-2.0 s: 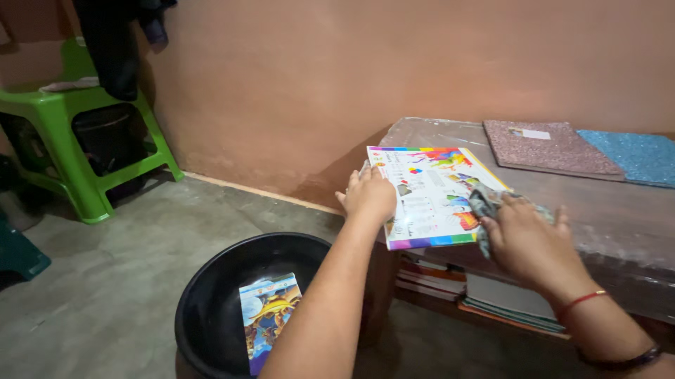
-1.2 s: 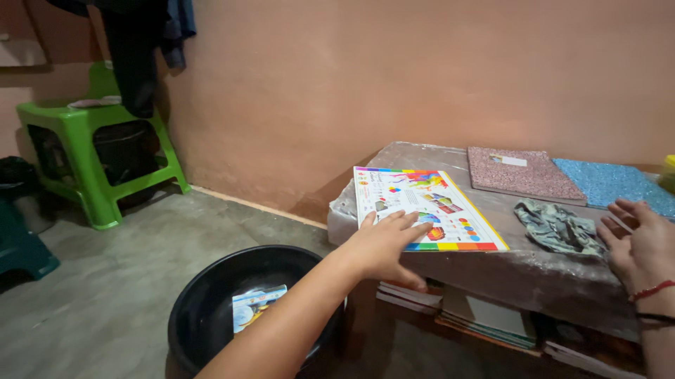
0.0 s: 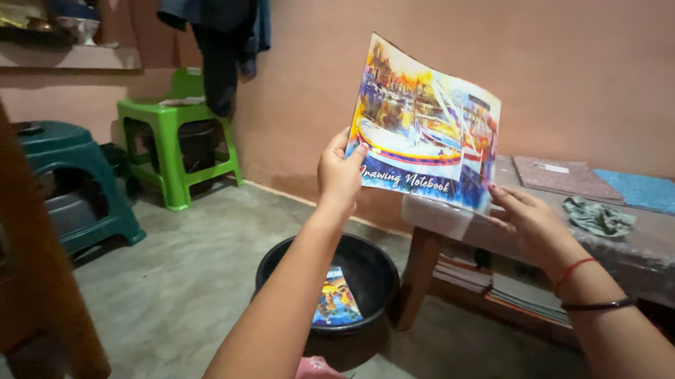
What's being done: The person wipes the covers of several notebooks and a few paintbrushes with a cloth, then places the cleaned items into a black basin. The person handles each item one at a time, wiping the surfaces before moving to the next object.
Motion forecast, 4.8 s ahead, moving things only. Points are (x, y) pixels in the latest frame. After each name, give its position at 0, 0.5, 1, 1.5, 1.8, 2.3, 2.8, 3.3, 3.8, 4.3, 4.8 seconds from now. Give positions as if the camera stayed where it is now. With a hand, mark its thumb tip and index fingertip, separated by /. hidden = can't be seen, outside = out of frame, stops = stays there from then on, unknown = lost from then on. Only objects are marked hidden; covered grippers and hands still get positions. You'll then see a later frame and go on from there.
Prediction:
colorful drawing notebook: (425, 128) (394, 193) (356, 235) (350, 297) (349, 307) (326, 297) (327, 302) (325, 298) stops
left hand: (366, 142)/(362, 123) (306, 177)/(313, 166) (304, 232)/(306, 224) (325, 296)/(322, 288) (322, 302)/(316, 293) (315, 305)/(295, 304) (318, 303)/(288, 303) (319, 304)/(301, 291) (337, 257)/(334, 245) (406, 199)/(404, 192) (510, 206)/(505, 196)
right hand: (500, 190)/(488, 191) (445, 216)/(432, 208) (365, 248)/(369, 233) (348, 299)/(345, 294) (349, 309)/(347, 303) (336, 310)/(345, 302) (337, 314)/(339, 308) (344, 304)/(343, 299) (354, 266)/(347, 260) (426, 215)/(414, 207) (580, 209)/(573, 205)

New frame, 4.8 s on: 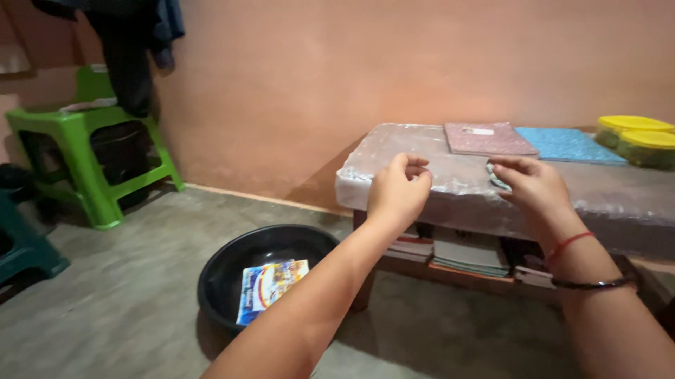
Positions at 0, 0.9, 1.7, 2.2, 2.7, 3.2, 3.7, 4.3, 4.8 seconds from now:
grey-green cloth: (498, 177) (508, 164) (554, 149) (556, 152) (552, 152) (554, 150) (526, 151) (423, 177) (470, 164)
pink patterned notebook: (487, 139) (487, 139) (487, 139) (489, 137) (486, 136) (487, 144) (452, 169) (444, 170) (432, 174)
left hand: (426, 173)/(422, 163) (466, 180)/(468, 174) (491, 177)/(492, 158) (481, 165)/(485, 159) (484, 162)/(485, 159) (469, 156)/(476, 154) (386, 172)/(396, 167) (401, 175)/(383, 159) (406, 178)/(382, 157)
right hand: (496, 166)/(491, 162) (498, 187)/(497, 170) (568, 156)/(568, 151) (574, 160)/(574, 159) (573, 157)/(577, 157) (577, 159)/(580, 150) (550, 150)/(550, 144) (431, 177)/(425, 171) (478, 159)/(489, 149)

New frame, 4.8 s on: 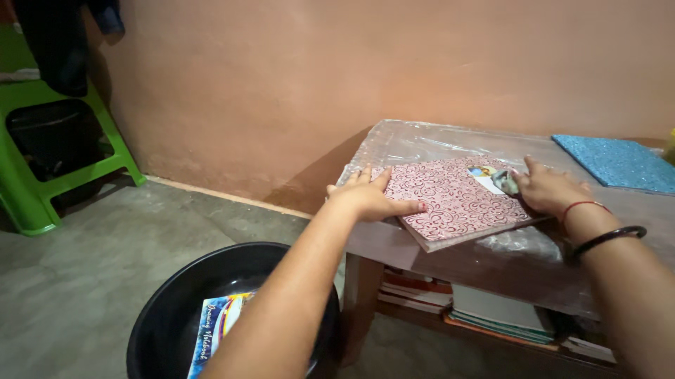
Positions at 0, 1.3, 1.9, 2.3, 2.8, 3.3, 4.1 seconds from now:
grey-green cloth: (508, 183) (490, 156) (430, 184) (459, 194) (532, 180) (428, 194) (496, 164)
pink patterned notebook: (459, 200) hidden (484, 193) (481, 193) (458, 192) (468, 191) (450, 194)
right hand: (516, 174)/(530, 160) (493, 156)/(491, 158) (434, 188)/(428, 178) (467, 202)/(463, 188) (535, 185)/(541, 182) (431, 200)/(429, 184) (494, 168)/(502, 173)

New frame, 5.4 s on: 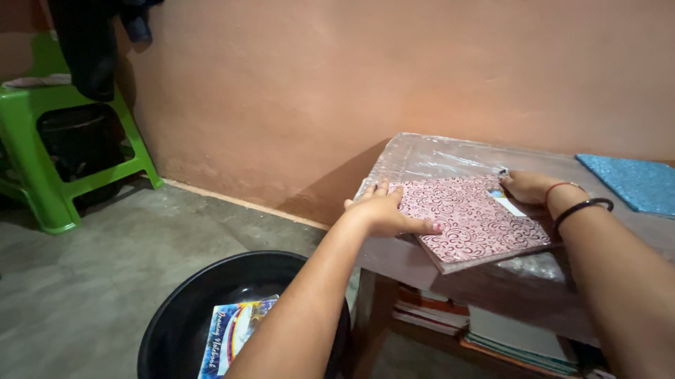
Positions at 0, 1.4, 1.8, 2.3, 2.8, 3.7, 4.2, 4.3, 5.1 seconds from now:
grey-green cloth: (504, 175) (489, 207) (554, 211) (444, 209) (431, 187) (397, 203) (465, 216) (484, 217) (513, 224)
pink patterned notebook: (469, 219) (495, 219) (478, 219) (482, 215) (483, 216) (493, 217) (489, 219) stops
left hand: (438, 236)/(396, 187) (429, 237)/(398, 191) (428, 239)/(390, 186) (428, 235)/(392, 184) (426, 236)/(390, 184) (413, 248)/(382, 178) (421, 255)/(381, 182) stops
right hand: (501, 178)/(509, 182) (490, 211)/(491, 206) (556, 213)/(561, 215) (446, 217)/(454, 217) (432, 191)/(431, 180) (397, 207)/(392, 192) (470, 226)/(467, 210) (489, 225)/(488, 210) (512, 228)/(521, 229)

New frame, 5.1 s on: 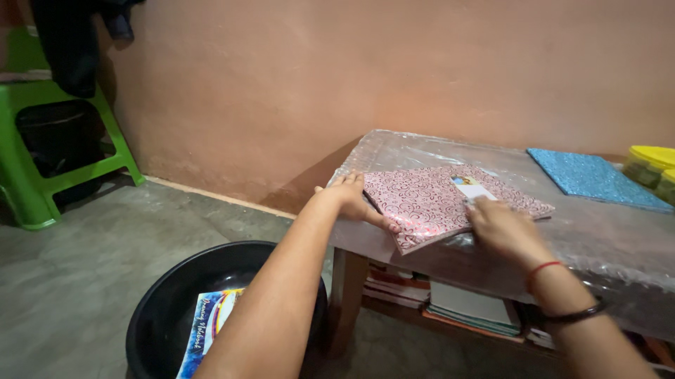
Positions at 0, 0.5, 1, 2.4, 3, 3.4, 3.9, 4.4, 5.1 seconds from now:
grey-green cloth: (470, 205) (404, 212) (500, 197) (583, 206) (582, 208) (580, 208) (493, 190) (431, 191) (452, 174)
pink patterned notebook: (448, 203) (453, 201) (439, 202) (477, 143) (451, 199) (458, 203) (440, 201) (448, 199) (437, 206)
left hand: (390, 231)/(356, 171) (390, 232)/(357, 173) (393, 233)/(357, 172) (434, 120)/(435, 102) (387, 180)/(371, 173) (390, 189)/(362, 179) (386, 189)/(361, 186) (388, 186)/(364, 182) (381, 188)/(363, 185)
right hand: (469, 209)/(478, 210) (410, 220)/(408, 202) (504, 199)/(508, 200) (587, 201)/(596, 201) (588, 204)/(599, 204) (583, 204)/(587, 198) (501, 196)/(498, 192) (433, 195)/(439, 195) (458, 176)/(455, 172)

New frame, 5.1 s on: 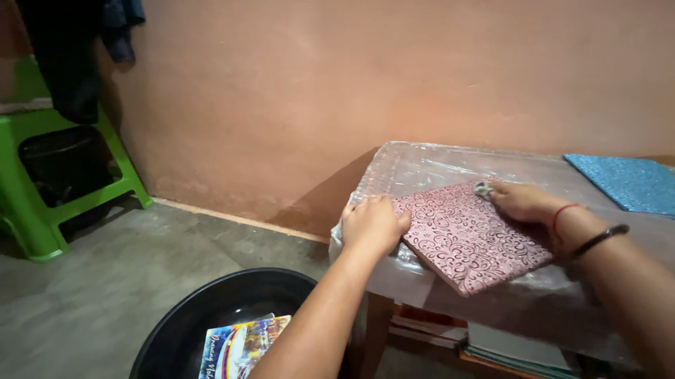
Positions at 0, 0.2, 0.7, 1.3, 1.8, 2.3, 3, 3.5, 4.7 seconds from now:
grey-green cloth: (483, 191) (490, 187) (403, 204) (483, 175) (455, 192) (408, 236) (540, 211) (491, 226) (577, 214)
pink patterned notebook: (475, 234) (473, 234) (497, 224) (476, 233) (491, 226) (506, 225) (476, 227) (485, 224) (479, 220)
left hand: (407, 214)/(385, 210) (409, 214)/(389, 211) (405, 210)/(390, 201) (405, 213)/(388, 201) (388, 209)/(387, 204) (390, 206)/(397, 196) (386, 207)/(396, 198) (386, 205)/(393, 201) (385, 203)/(390, 198)
right hand: (490, 193)/(486, 187) (491, 187)/(493, 189) (411, 211)/(401, 196) (485, 177)/(483, 176) (456, 193)/(459, 186) (412, 248)/(405, 236) (542, 214)/(538, 210) (491, 234)/(495, 228) (587, 225)/(584, 219)

